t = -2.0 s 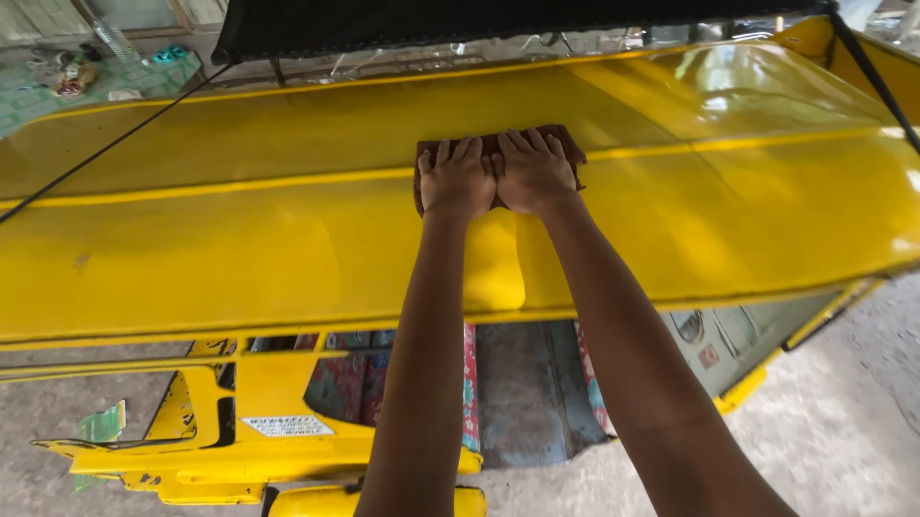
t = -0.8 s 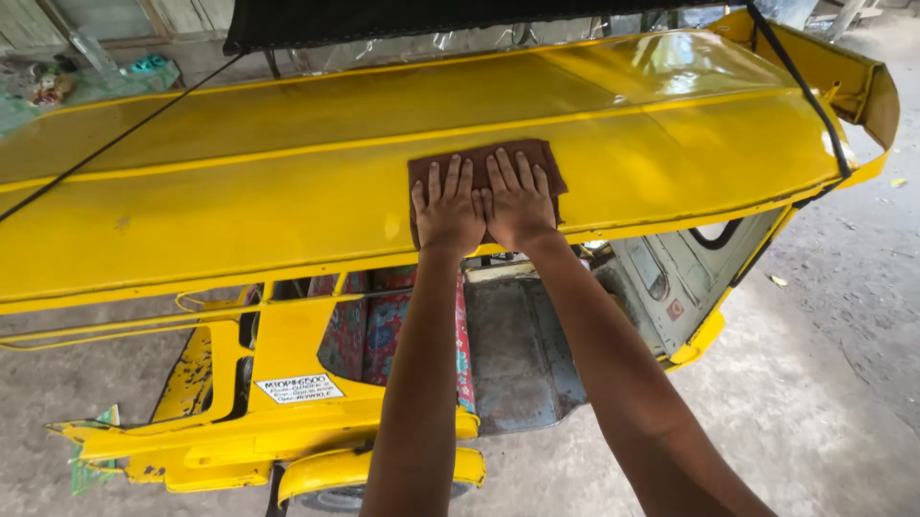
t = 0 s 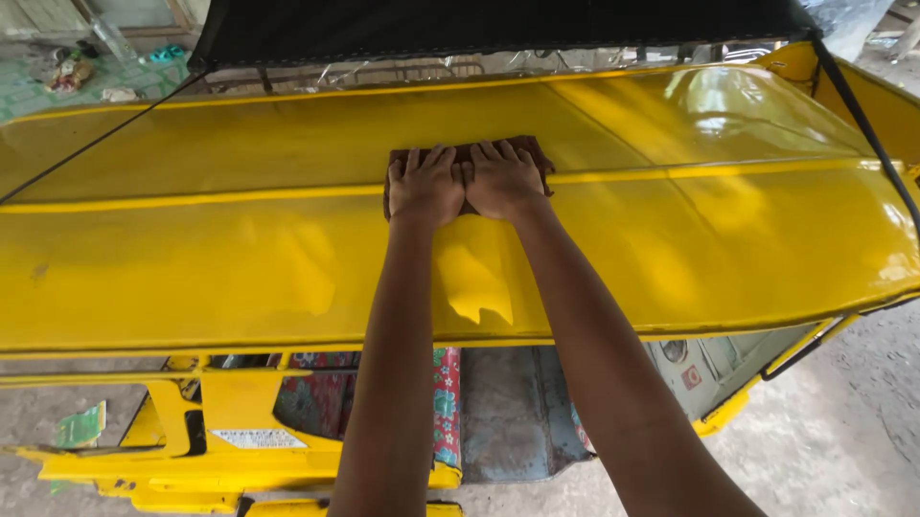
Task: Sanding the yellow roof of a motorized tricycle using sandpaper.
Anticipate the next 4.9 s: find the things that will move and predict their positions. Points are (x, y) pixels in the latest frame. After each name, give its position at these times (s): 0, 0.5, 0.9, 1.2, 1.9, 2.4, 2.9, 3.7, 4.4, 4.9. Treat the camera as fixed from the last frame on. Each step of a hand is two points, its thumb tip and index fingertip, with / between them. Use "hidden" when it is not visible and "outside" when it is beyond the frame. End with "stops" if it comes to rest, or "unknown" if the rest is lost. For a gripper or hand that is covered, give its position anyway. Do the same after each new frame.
brown sandpaper sheet: (467, 178) (431, 244) (322, 339) (248, 308) (160, 199) (115, 237) (16, 308) (112, 190) outside outside
left hand: (457, 169)/(448, 148) (425, 247)/(409, 207) (302, 346)/(288, 300) (223, 313)/(210, 280) (132, 192)/(124, 172) (95, 231)/(87, 200) (0, 295)/outside (89, 177)/(97, 156) outside outside
right hand: (465, 166)/(476, 145) (425, 248)/(435, 202) (307, 346)/(315, 294) (235, 323)/(229, 277) (135, 195)/(144, 168) (80, 235)/(97, 199) outside/(3, 261) (80, 178)/(106, 156) outside outside/(2, 238)

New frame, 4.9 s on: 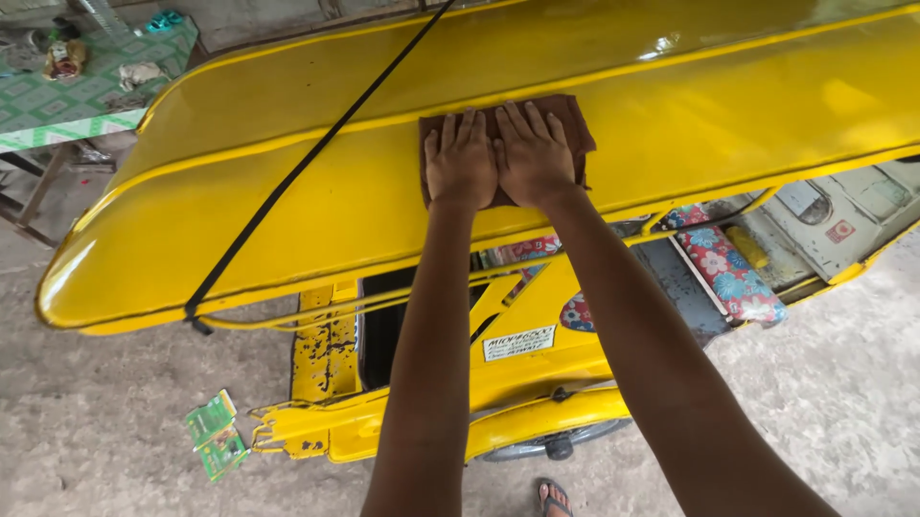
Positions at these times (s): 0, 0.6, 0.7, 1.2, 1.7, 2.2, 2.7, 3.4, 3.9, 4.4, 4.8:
brown sandpaper sheet: (505, 154) (492, 76) (490, 77) (507, 142) (514, 175) (514, 92) (497, 101) (351, 244) (177, 220) (131, 199) (137, 168)
left hand: (494, 143)/(477, 114) (483, 61)/(466, 47) (482, 63)/(464, 49) (496, 130)/(483, 101) (503, 164)/(490, 129) (503, 79)/(483, 59) (486, 90)/(462, 71) (332, 260)/(305, 219) (151, 228)/(124, 200) (105, 198)/(97, 166) (111, 155)/(121, 136)
right hand: (498, 144)/(502, 110) (485, 62)/(488, 41) (484, 65)/(489, 45) (503, 133)/(513, 102) (511, 167)/(519, 131) (507, 78)/(511, 54) (487, 89)/(489, 64) (339, 250)/(319, 218) (159, 218)/(135, 195) (105, 195)/(106, 163) (104, 154)/(127, 133)

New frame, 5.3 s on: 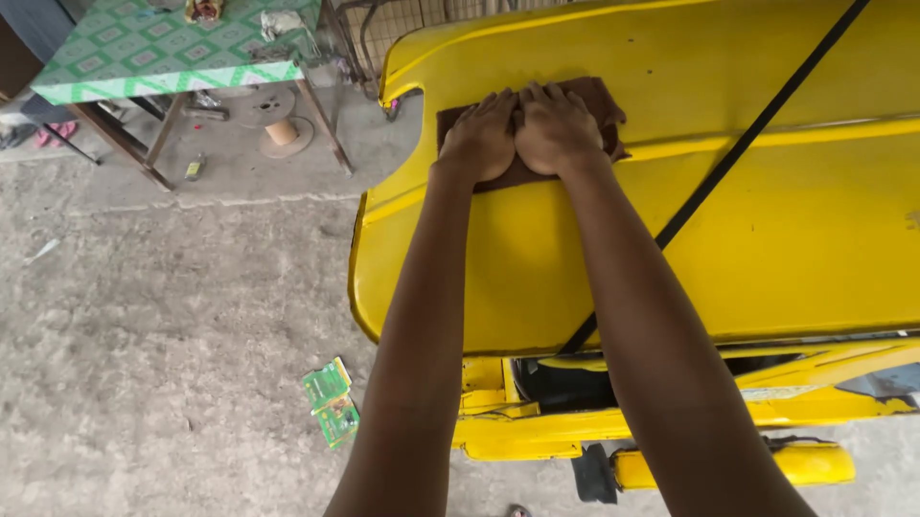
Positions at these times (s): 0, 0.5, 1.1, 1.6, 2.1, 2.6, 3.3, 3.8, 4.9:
brown sandpaper sheet: (529, 134) (486, 190) (379, 296) (431, 195) (472, 118) (421, 67) (415, 25) (484, 1) outside
left hand: (516, 119)/(514, 91) (473, 174)/(471, 140) (368, 286)/(371, 237) (417, 173)/(422, 140) (460, 101)/(469, 75) (412, 54)/(420, 32) (405, 12)/outside outside outside
right hand: (522, 115)/(528, 87) (469, 176)/(485, 139) (363, 288)/(376, 242) (415, 171)/(437, 141) (456, 101)/(478, 71) (405, 51)/(421, 28) (402, 4)/outside outside outside

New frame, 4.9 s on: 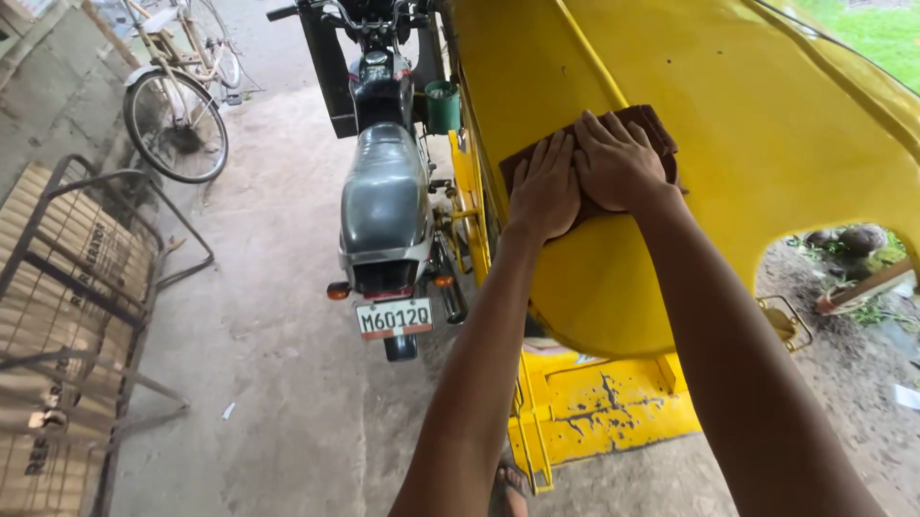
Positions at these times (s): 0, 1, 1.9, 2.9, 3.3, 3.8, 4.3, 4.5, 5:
brown sandpaper sheet: (589, 168) (527, 47) (601, 156) (652, 153) (542, 153) (574, 157) (676, 157) (677, 154) (608, 153)
left hand: (574, 166)/(568, 133) (517, 42)/(516, 19) (599, 134)/(634, 122) (646, 128)/(684, 124) (534, 143)/(575, 129) (571, 138)/(612, 129) (672, 131)/(715, 125) (677, 130)/(721, 125) (602, 130)/(646, 124)
right hand: (577, 153)/(581, 117) (520, 29)/(528, 10) (619, 138)/(659, 133) (673, 151)/(718, 154) (551, 147)/(593, 142) (590, 150)/(634, 150) (701, 154)/(746, 157) (700, 150)/(746, 154) (624, 146)/(670, 150)

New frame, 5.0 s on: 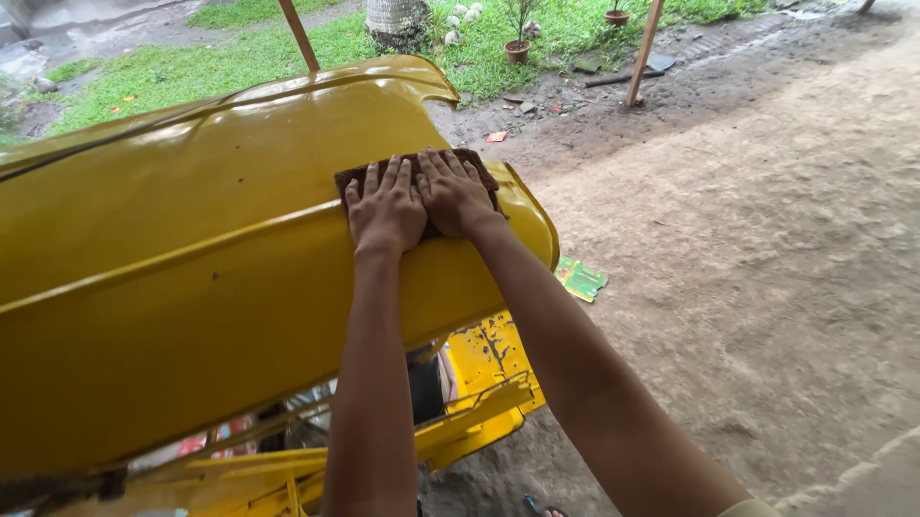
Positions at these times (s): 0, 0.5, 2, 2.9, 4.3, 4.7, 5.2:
brown sandpaper sheet: (418, 197) (404, 283) (385, 215) (377, 223) (411, 287) (424, 240) (381, 160)
left hand: (410, 188)/(403, 158) (399, 284)/(391, 239) (375, 209)/(366, 178) (365, 213)/(356, 183) (407, 290)/(395, 245) (418, 231)/(411, 198) (372, 151)/(360, 129)
right hand: (420, 179)/(423, 150) (403, 271)/(412, 224) (382, 201)/(388, 166) (371, 205)/(375, 174) (409, 274)/(405, 229) (422, 220)/(423, 184) (377, 151)/(370, 123)

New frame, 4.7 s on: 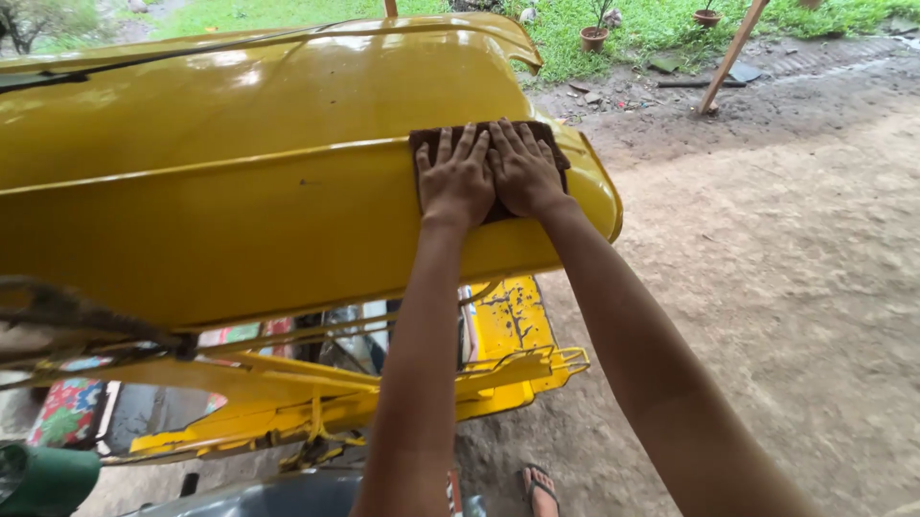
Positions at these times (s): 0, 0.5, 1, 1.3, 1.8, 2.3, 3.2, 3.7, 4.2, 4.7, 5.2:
brown sandpaper sheet: (487, 172) (457, 97) (448, 139) (450, 197) (463, 163) (456, 88) (500, 197) (491, 154) (475, 98) (484, 132) (497, 218)
left hand: (486, 160)/(483, 131) (453, 84)/(444, 63) (440, 129)/(430, 105) (446, 191)/(437, 158) (457, 150)/(453, 122) (452, 73)/(448, 55) (503, 195)/(497, 156) (495, 141)/(487, 113) (479, 84)/(470, 63) (488, 121)/(481, 96) (502, 199)/(492, 180)
right hand: (490, 153)/(496, 121) (456, 88)/(452, 62) (445, 123)/(443, 99) (447, 183)/(449, 145) (462, 144)/(469, 115) (455, 71)/(457, 50) (503, 184)/(512, 144) (496, 136)/(499, 107) (479, 86)/(477, 62) (490, 118)/(491, 92) (503, 196)/(503, 169)

